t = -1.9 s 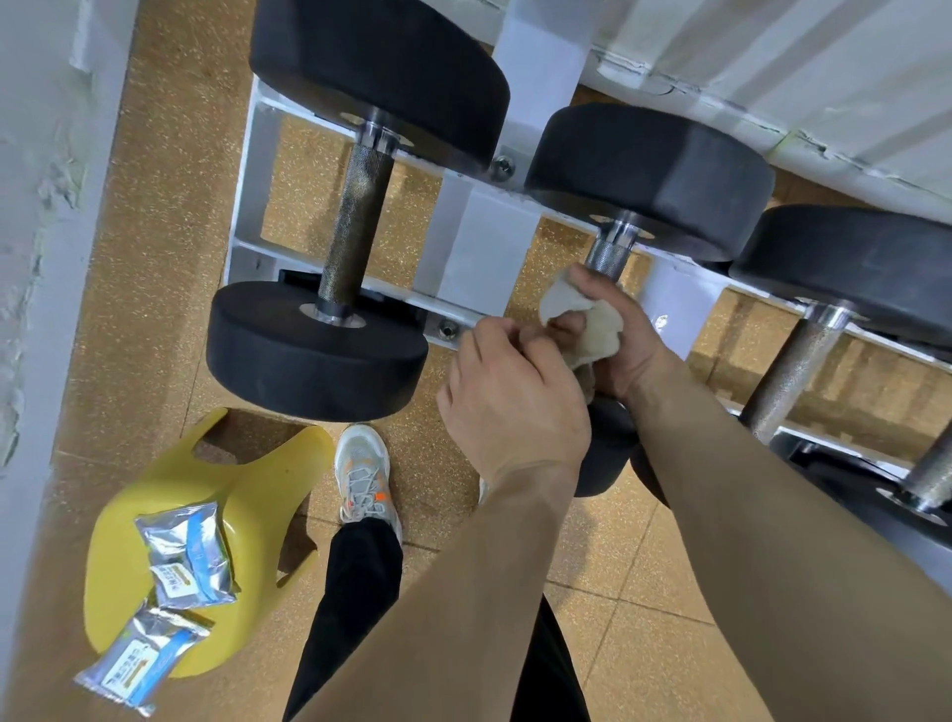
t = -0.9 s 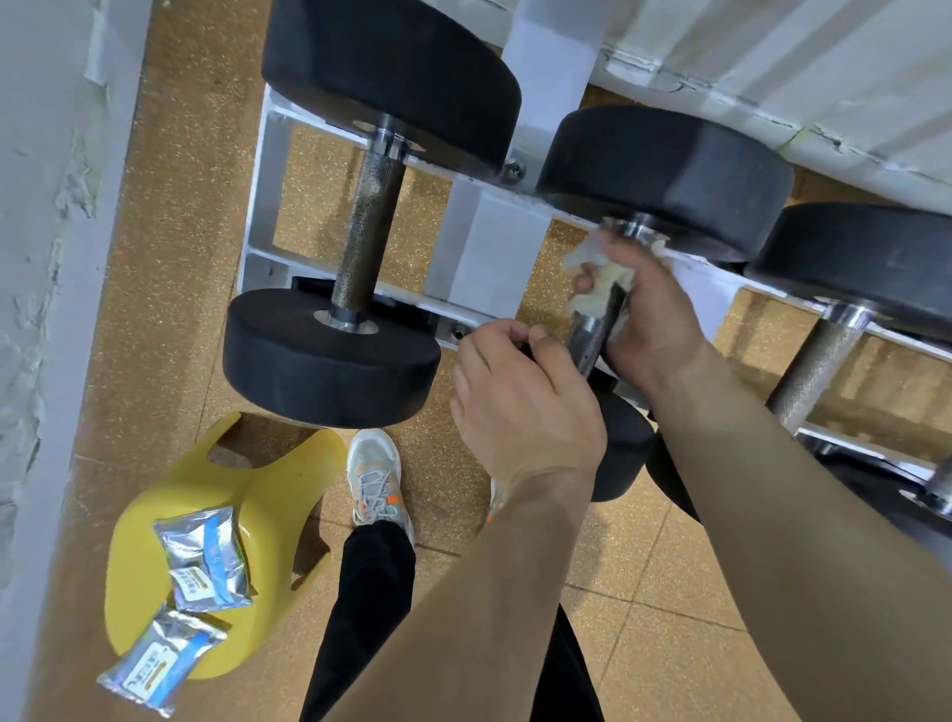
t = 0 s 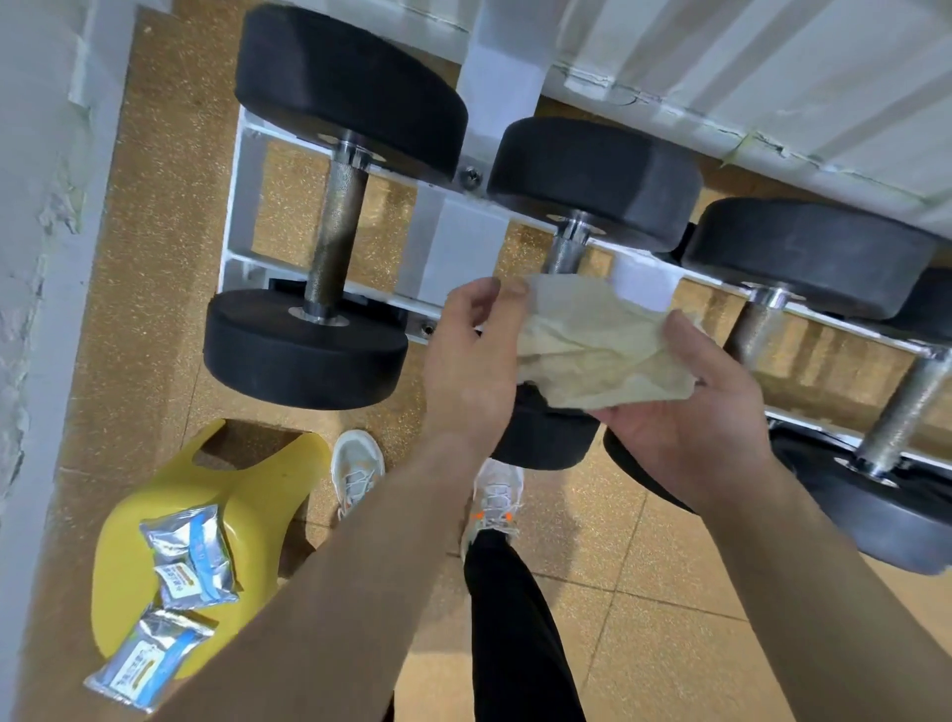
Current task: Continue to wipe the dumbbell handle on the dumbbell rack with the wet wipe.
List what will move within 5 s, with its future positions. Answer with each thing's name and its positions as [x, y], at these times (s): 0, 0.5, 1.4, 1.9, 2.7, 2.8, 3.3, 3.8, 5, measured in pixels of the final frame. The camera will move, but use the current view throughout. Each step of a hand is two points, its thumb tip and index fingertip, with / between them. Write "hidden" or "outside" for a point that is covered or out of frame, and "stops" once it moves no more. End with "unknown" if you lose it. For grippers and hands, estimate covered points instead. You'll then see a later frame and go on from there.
stained white wet wipe: [598, 347] [552, 331] [567, 306] [564, 329] [544, 326] [544, 324] [561, 326] [562, 300] [545, 302]
left hand: [519, 281]/[515, 284] [505, 294]/[497, 287] [589, 324]/[555, 320] [595, 317]/[582, 314] [529, 289]/[506, 273] [515, 279]/[469, 239] [599, 314]/[579, 321] [589, 316]/[565, 317] [537, 340]/[516, 340]
right hand: [668, 322]/[611, 310] [583, 371]/[582, 329] [588, 388]/[577, 360] [596, 395]/[580, 376] [594, 391]/[574, 375] [595, 390]/[575, 374] [598, 394]/[591, 371] [597, 395]/[584, 374] [596, 394]/[576, 382]

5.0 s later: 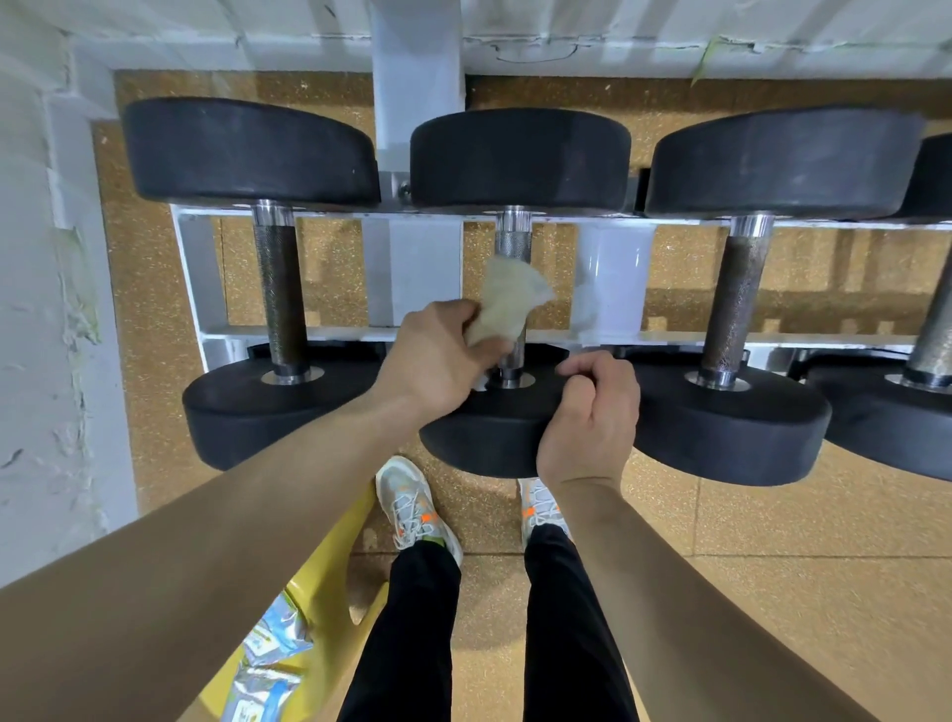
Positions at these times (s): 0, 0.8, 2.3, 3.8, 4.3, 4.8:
stained white wet wipe: [506, 299] [525, 296] [505, 341] [508, 344] [515, 323] [505, 291]
left hand: [509, 340]/[487, 346] [575, 327]/[540, 313] [464, 337]/[449, 305] [438, 331]/[440, 327] [430, 319]/[455, 314] [450, 291]/[441, 283]
right hand: [580, 382]/[558, 374] [580, 384]/[556, 376] [572, 333]/[568, 321] [559, 337]/[577, 347] [590, 294]/[588, 296] [566, 264]/[567, 278]

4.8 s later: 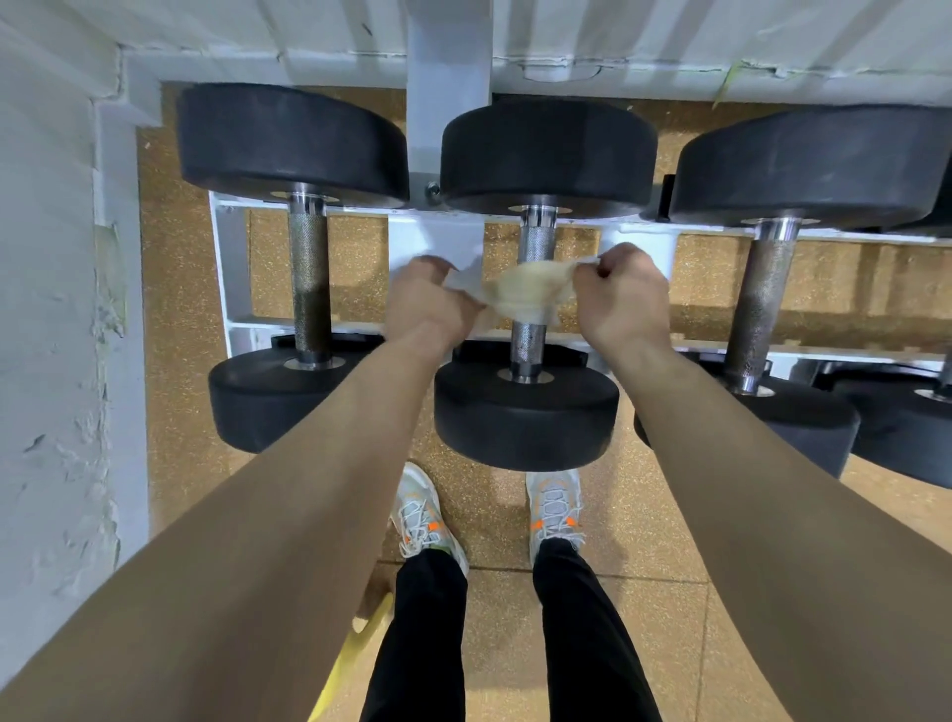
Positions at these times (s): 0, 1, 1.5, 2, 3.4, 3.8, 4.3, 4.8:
stained white wet wipe: [527, 289] [653, 389] [626, 443] [780, 394] [759, 302] [745, 285] [767, 309] [778, 300]
left hand: [472, 288]/[463, 281] [608, 320]/[603, 368] [551, 370]/[580, 360] [697, 382]/[702, 329] [714, 302]/[710, 296] [710, 302]/[723, 300] [720, 304]/[730, 302] [739, 299]/[737, 304]
right hand: [589, 264]/[589, 277] [708, 338]/[683, 340] [713, 460]/[641, 417] [857, 402]/[815, 368] [723, 245]/[726, 264] [703, 310]/[705, 316] [720, 303]/[713, 316] [729, 263]/[748, 272]

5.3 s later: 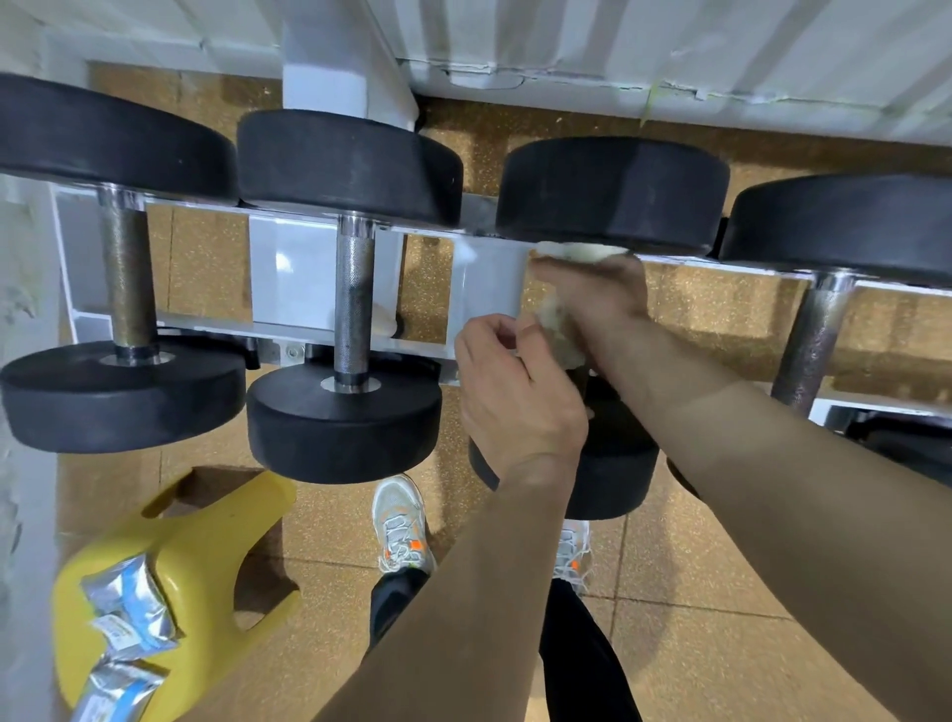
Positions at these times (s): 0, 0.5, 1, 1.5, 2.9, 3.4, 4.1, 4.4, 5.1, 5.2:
stained white wet wipe: [562, 298] [576, 299] [583, 321] [571, 319] [583, 356] [558, 351] [596, 338] [596, 341] [593, 365] [588, 352]
left hand: [521, 321]/[526, 330] [514, 320]/[521, 332] [518, 321]/[524, 331] [522, 322]/[525, 330] [508, 342]/[509, 333] [505, 346]/[510, 350] [633, 348]/[600, 340] [634, 307]/[629, 333] [639, 323]/[621, 337] [641, 314]/[632, 327]
right hand: [528, 263]/[547, 264] [522, 333]/[541, 332] [544, 271]/[560, 292] [528, 247]/[545, 263] [647, 356]/[652, 334] [607, 384]/[589, 377] [650, 407]/[635, 389] [649, 402]/[637, 390] [650, 398]/[633, 396] [650, 397]/[628, 396]

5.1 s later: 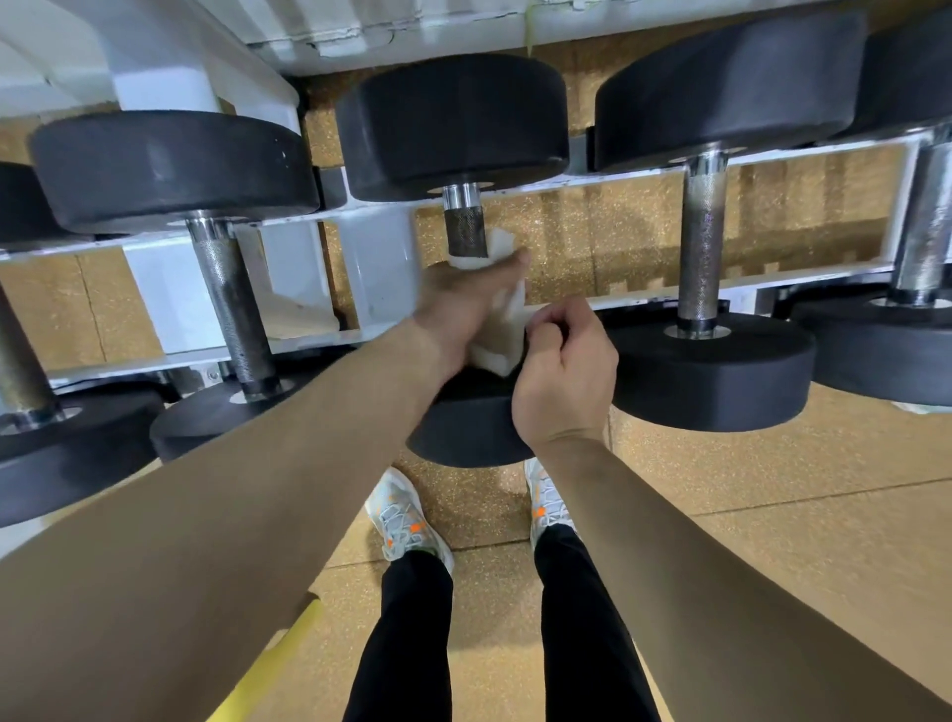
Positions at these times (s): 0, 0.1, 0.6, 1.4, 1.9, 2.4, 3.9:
stained white wet wipe: [498, 310] [485, 298] [492, 299] [485, 305] [474, 267] [482, 318] [672, 301]
left hand: [530, 256]/[518, 274] [525, 245]/[521, 261] [533, 302]/[498, 315] [525, 308]/[497, 307] [523, 249]/[508, 275] [523, 346]/[508, 336] [675, 332]/[664, 304]
right hand: [548, 328]/[532, 329] [547, 326]/[528, 330] [548, 322]/[533, 317] [548, 327]/[529, 333] [549, 323]/[531, 334] [548, 326]/[527, 337] [728, 255]/[689, 258]

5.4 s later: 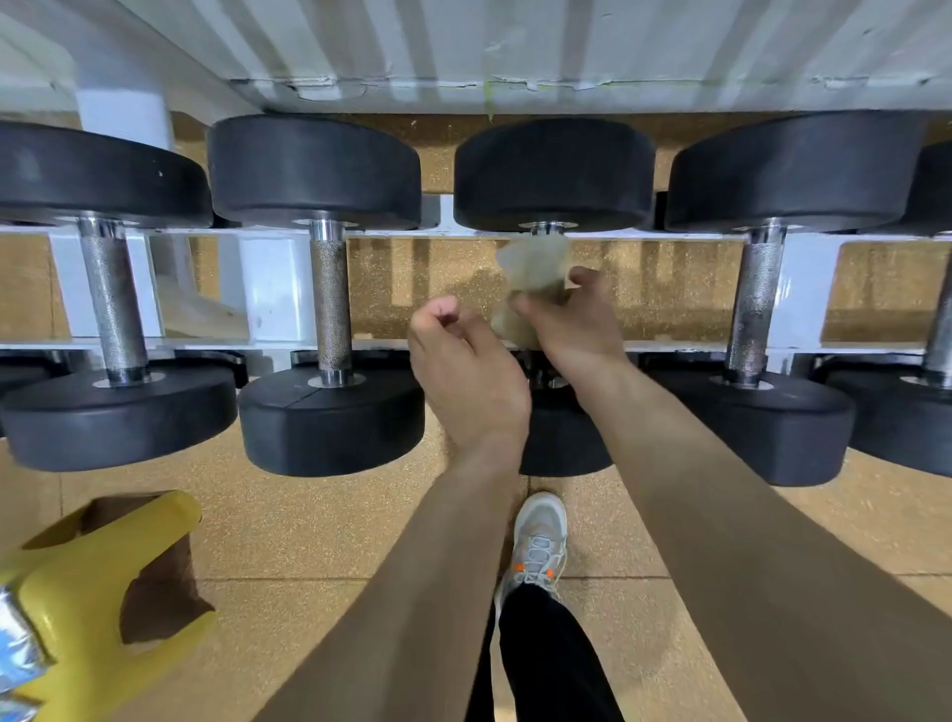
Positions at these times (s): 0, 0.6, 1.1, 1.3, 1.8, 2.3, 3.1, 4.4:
stained white wet wipe: [531, 278] [527, 295] [534, 293] [530, 319] [532, 309] [542, 326] [537, 307] [545, 282]
left hand: [461, 311]/[461, 304] [472, 308]/[474, 306] [474, 309]/[478, 307] [469, 307]/[474, 306] [453, 305]/[475, 313] [536, 317]/[526, 326] [478, 274]/[484, 266] [505, 286]/[498, 277]
right hand: [509, 297]/[549, 281] [506, 272]/[519, 287] [499, 241]/[495, 255] [493, 293]/[498, 300] [504, 276]/[511, 277] [561, 320]/[558, 290] [553, 283]/[568, 313] [568, 297]/[571, 291]

